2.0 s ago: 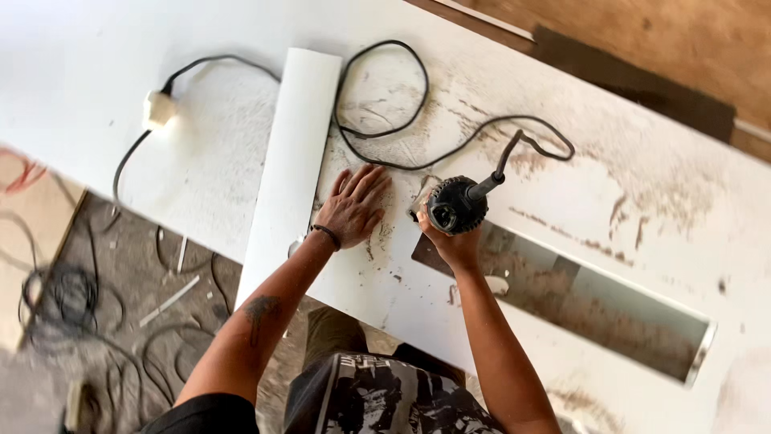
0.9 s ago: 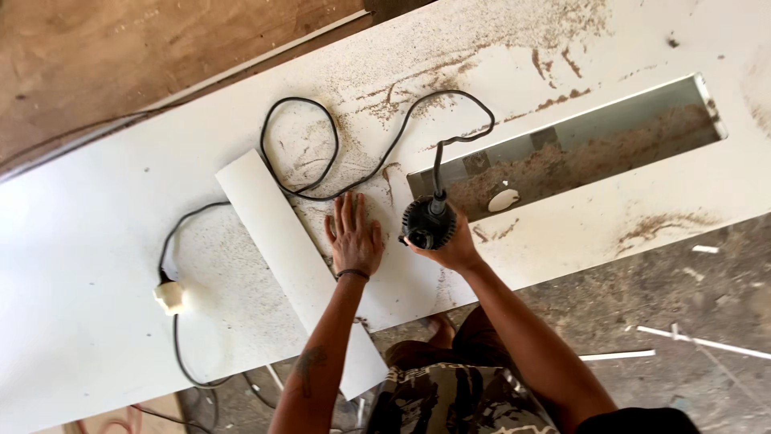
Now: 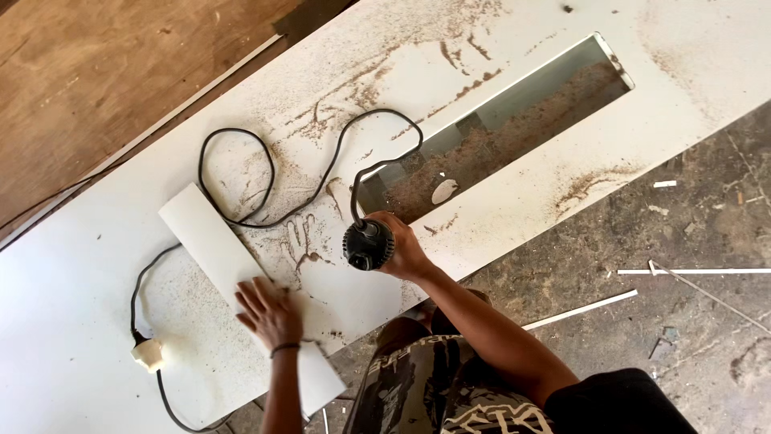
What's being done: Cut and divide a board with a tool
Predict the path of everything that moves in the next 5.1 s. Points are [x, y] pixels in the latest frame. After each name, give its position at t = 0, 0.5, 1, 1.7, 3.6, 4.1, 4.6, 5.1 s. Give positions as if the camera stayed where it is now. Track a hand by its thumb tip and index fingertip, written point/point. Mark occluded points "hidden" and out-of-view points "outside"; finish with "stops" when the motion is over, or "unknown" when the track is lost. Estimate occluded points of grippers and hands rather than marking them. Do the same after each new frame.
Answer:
black handheld trim router: [367, 244] [374, 244] [374, 240] [432, 207] [661, 74] [687, 61] [698, 56] outside
white laminate offcut strip: [249, 295] [348, 200] stops
left hand: [279, 290]/[254, 275] [295, 223]/[298, 210] [360, 197]/[368, 187] [358, 188]/[367, 167] unknown
right hand: [355, 253]/[363, 228] [351, 239]/[372, 223] [346, 228]/[367, 230] [399, 199]/[416, 202] [611, 71]/[648, 71] [638, 59]/[661, 56] [651, 55]/[673, 46] [710, 4]/outside

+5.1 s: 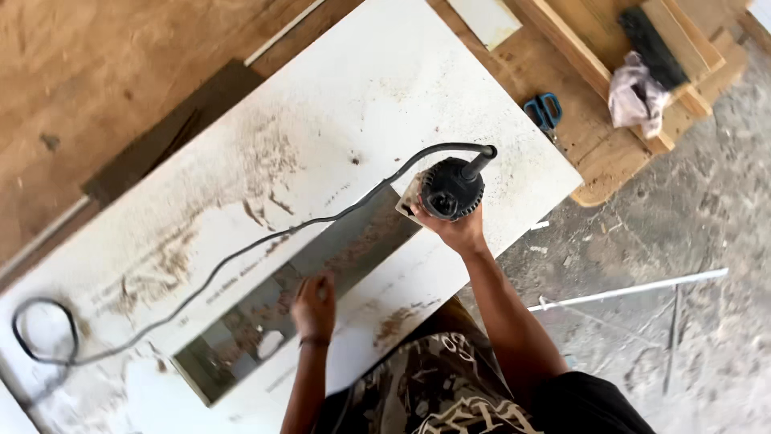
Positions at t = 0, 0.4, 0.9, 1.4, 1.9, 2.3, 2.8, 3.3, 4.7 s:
black handheld trim router: [449, 189] [468, 147] [482, 143] [488, 147] [487, 162] [487, 190] [487, 243] [435, 223] [430, 217]
left hand: [328, 279]/[325, 278] [413, 208]/[400, 203] [387, 209]/[385, 206] [407, 211]/[403, 213] [372, 219]/[371, 217] [409, 210]/[412, 212] [413, 206]/[409, 206] [384, 236]/[360, 201] [347, 210]/[324, 178]
right hand: [414, 203]/[426, 175] [436, 178]/[441, 147] [442, 184]/[450, 151] [450, 184]/[456, 147] [452, 188]/[460, 155] [448, 206]/[463, 178] [441, 248]/[458, 229] [395, 230]/[411, 219] [392, 224]/[404, 203]

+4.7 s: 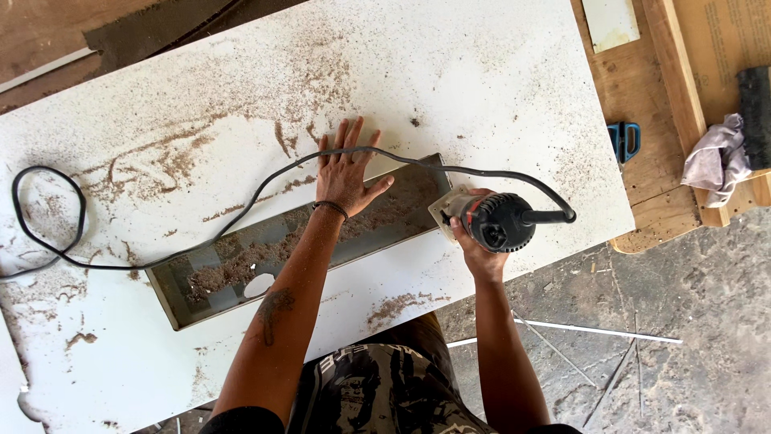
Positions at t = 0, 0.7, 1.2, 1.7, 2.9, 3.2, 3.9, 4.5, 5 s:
black handheld trim router: [493, 222] [495, 222] [489, 217] [484, 204] [469, 147] [475, 153] [495, 225] [574, 186] [573, 197]
left hand: [394, 178]/[380, 133] [385, 174]/[377, 128] [386, 173]/[379, 129] [385, 174]/[378, 131] [386, 172]/[377, 129] [387, 174]/[377, 129] [388, 176]/[376, 132] [439, 203]/[439, 196] [449, 182]/[442, 185]
right hand: [446, 214]/[470, 196] [443, 219]/[480, 196] [443, 214]/[469, 198] [436, 202]/[462, 180] [421, 150]/[443, 130] [423, 162]/[445, 136] [447, 224]/[478, 197] [512, 215]/[546, 179] [520, 219]/[540, 191]

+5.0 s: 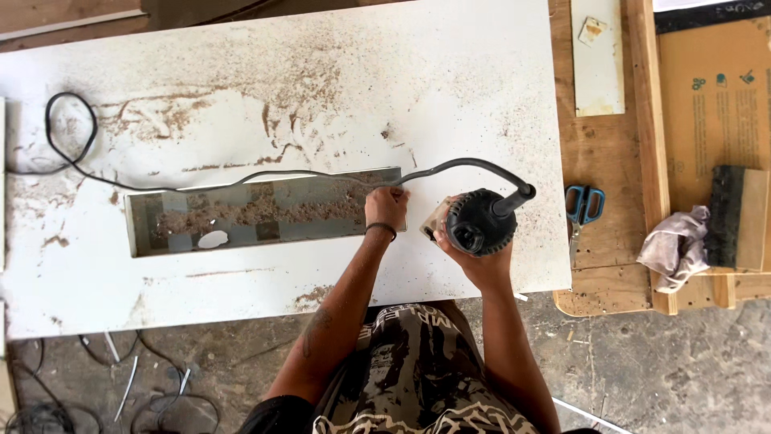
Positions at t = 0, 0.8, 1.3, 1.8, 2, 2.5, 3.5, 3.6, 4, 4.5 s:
black handheld trim router: [477, 223] [488, 206] [480, 217] [466, 223] [444, 201] [377, 168] [322, 167] [321, 167] [324, 168] [345, 164]
left hand: [409, 195]/[403, 196] [407, 220]/[400, 228] [406, 223]/[404, 218] [407, 195]/[405, 193] [354, 176]/[355, 168] [299, 183]/[289, 147] [238, 126]/[229, 88] [238, 125]/[229, 88] [242, 129]/[234, 94] [303, 183]/[312, 141]
right hand: [428, 231]/[449, 210] [434, 215]/[462, 183] [433, 221]/[451, 204] [418, 225]/[432, 209] [397, 206]/[415, 188] [338, 173]/[356, 156] [295, 154]/[312, 148] [293, 152]/[311, 147] [289, 152]/[301, 155] [318, 154]/[338, 156]

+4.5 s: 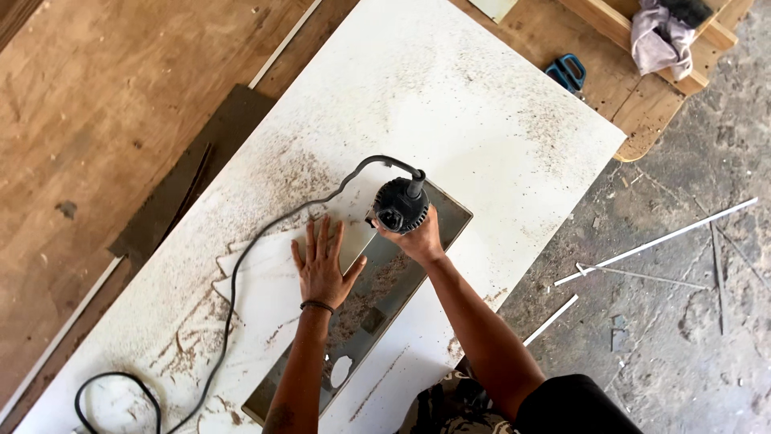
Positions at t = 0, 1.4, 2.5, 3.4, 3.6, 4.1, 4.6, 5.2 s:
black handheld trim router: [400, 206] [435, 152] [438, 234] [458, 334] [443, 371] outside outside outside
black power cord: [229, 319] [229, 319] [229, 319] outside outside outside outside outside
left hand: [366, 258]/[341, 222] [379, 230]/[368, 197] [476, 266]/[456, 264] outside outside outside outside outside
right hand: [373, 219]/[388, 206] [399, 176]/[415, 156] [437, 277]/[431, 242] [451, 370]/[441, 318] [440, 399]/[443, 397] outside outside outside

